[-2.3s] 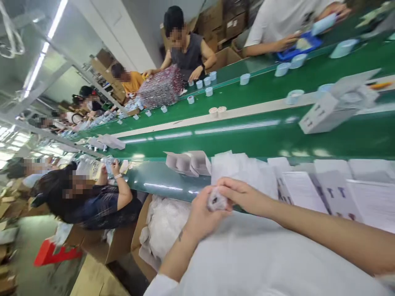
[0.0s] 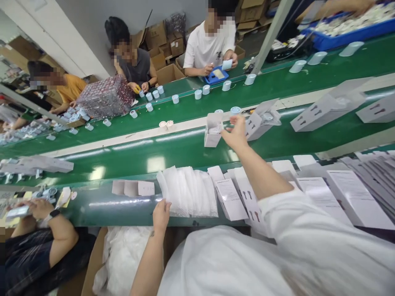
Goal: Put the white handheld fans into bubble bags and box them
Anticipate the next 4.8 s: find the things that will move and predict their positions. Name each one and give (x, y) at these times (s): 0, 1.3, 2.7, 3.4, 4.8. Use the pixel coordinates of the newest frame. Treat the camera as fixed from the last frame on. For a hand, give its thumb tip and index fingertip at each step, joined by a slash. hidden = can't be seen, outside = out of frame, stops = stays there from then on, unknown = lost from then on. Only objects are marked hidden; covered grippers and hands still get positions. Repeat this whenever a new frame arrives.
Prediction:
white handheld fan: hidden hidden (101, 213) (94, 212) outside
bubble bag: hidden hidden (154, 250) (141, 225) (154, 235)
left hand: (170, 204)/(169, 200) (132, 229)/(131, 231) unknown

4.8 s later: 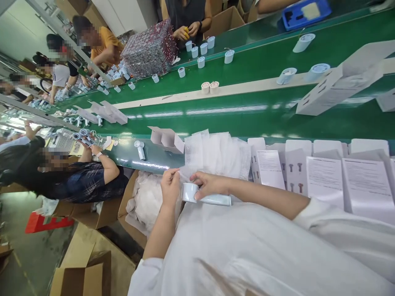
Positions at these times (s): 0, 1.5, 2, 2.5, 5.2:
white handheld fan: (204, 196) (212, 187) (207, 188) (167, 164) hidden
bubble bag: (187, 175) (188, 170) (189, 176) (179, 170) hidden
left hand: (177, 175)/(179, 173) (188, 187)/(193, 188) (192, 185)/(194, 188) (180, 178)/(172, 164) (171, 186)/(170, 186)
right hand: (199, 198)/(192, 182) (204, 182)/(208, 177) (206, 182)/(209, 183) (174, 164)/(180, 168) (186, 168)/(188, 169)

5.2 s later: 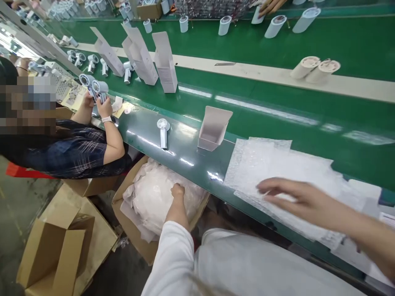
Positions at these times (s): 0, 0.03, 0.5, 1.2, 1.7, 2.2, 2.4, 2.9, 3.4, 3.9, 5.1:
white handheld fan: (164, 132) (164, 132) (164, 132) (162, 132) (183, 165) (274, 191) (324, 222) (365, 275) (363, 275) (359, 270) (188, 157)
bubble bag: hidden hidden (177, 203) (242, 207) (282, 174) (310, 146) (358, 152) (333, 202) (341, 200) (366, 197) (188, 158)
white product box: (213, 129) (213, 129) (213, 129) (213, 129) (213, 129) (213, 129) (213, 129) (213, 129) (213, 129) (213, 129) (220, 120)
left hand: (184, 185)/(181, 184) (184, 185)/(182, 185) (170, 200)/(166, 198) (166, 143)/(159, 146) (183, 181)/(190, 181) (293, 236)/(270, 223) (317, 237)/(289, 225) (305, 239)/(291, 222) (318, 228)/(329, 221) (342, 244)/(349, 243) (183, 160)/(175, 147)
right hand: (254, 200)/(247, 196) (254, 200)/(247, 196) (181, 198)/(182, 192) (253, 192)/(237, 187) (284, 161)/(268, 164) (346, 181)/(297, 150) outside/(314, 168) outside/(325, 209) outside/(338, 232) (380, 253)/(351, 234) (223, 138)/(221, 120)

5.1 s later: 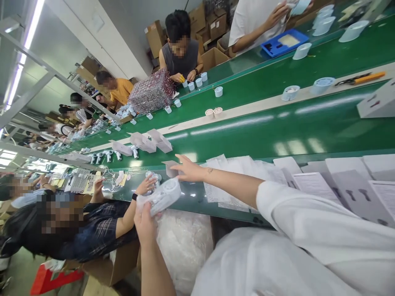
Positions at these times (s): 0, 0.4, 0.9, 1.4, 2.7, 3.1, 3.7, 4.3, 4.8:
white handheld fan: (160, 197) (164, 172) (180, 169) (264, 126) hidden hidden hidden hidden hidden
white handheld fan: hidden hidden (160, 184) (160, 184) (160, 182) (172, 181) (249, 197) (236, 211) (243, 210)
bubble bag: (159, 197) (163, 173) (180, 169) (264, 126) hidden hidden hidden hidden hidden
bubble bag: hidden hidden hidden hidden (209, 176) (209, 176) (209, 176) (217, 176) (207, 185)
white product box: (173, 169) (176, 168) (176, 166) (248, 131) (392, 81) stops
left hand: (153, 200)/(153, 194) (162, 174)/(162, 174) (186, 165)/(186, 160) (258, 149)/(261, 134) (168, 190)/(165, 194) (179, 185)/(183, 192) (215, 201)/(215, 198) (211, 197)/(213, 195) (230, 207)/(231, 206)
right hand: (177, 178)/(173, 169) (179, 176)/(175, 165) (183, 178)/(178, 164) (268, 139)/(261, 119) unknown

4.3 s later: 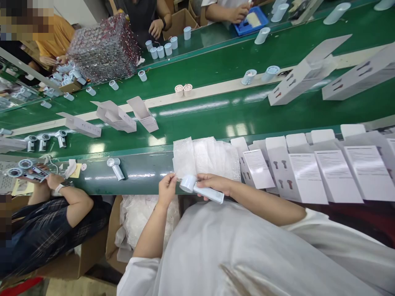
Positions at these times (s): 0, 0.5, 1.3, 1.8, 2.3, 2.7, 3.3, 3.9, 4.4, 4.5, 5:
white handheld fan: (200, 189) (206, 187) (207, 195) (175, 162) (143, 102) (163, 108) (165, 107) (260, 85) hidden hidden hidden
white handheld fan: (115, 168) (115, 168) (115, 168) (115, 168) (115, 168) (115, 168) (115, 168) (118, 167) (121, 167) (134, 164) (193, 166)
bubble bag: (184, 159) (175, 169) (197, 183) (177, 161) (142, 100) (164, 105) (166, 106) (260, 86) hidden hidden hidden
white product box: (144, 115) (144, 115) (144, 115) (144, 115) (156, 115) (164, 116) (166, 113) (253, 92) (272, 86) stops
left hand: (178, 179)/(180, 178) (195, 187)/(196, 185) (190, 197)/(189, 186) (178, 172)/(168, 154) (140, 102)/(133, 99) (158, 113)/(165, 106) (163, 108)/(160, 103) unknown
right hand: (195, 186)/(192, 181) (197, 179)/(201, 176) (215, 184)/(218, 185) (177, 147)/(180, 149) unknown

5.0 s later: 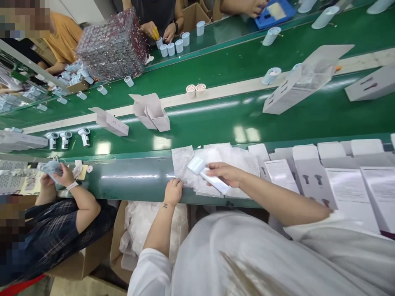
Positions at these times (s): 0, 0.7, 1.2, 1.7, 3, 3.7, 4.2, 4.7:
white handheld fan: (207, 174) (213, 194) (217, 194) (194, 171) (187, 107) (275, 80) hidden hidden
white handheld fan: hidden hidden hidden hidden (162, 154) (160, 169) (160, 176) (222, 166)
bubble bag: (183, 164) (190, 170) (198, 175) (203, 172) (191, 103) (275, 80) hidden hidden
white product box: (157, 113) (157, 113) (157, 113) (157, 113) (193, 103) (274, 82) (289, 81) (289, 81)
left hand: (181, 186)/(183, 185) (189, 195)/(190, 195) (208, 197)/(210, 198) (192, 182)/(186, 177) (184, 109)/(176, 105) unknown
right hand: (205, 174)/(205, 172) (212, 193)/(209, 187) (215, 188)/(219, 185) (207, 163)/(215, 163) (197, 111)/(194, 96) (279, 89)/(290, 69) (179, 172)/(184, 170) (220, 160)/(218, 163)

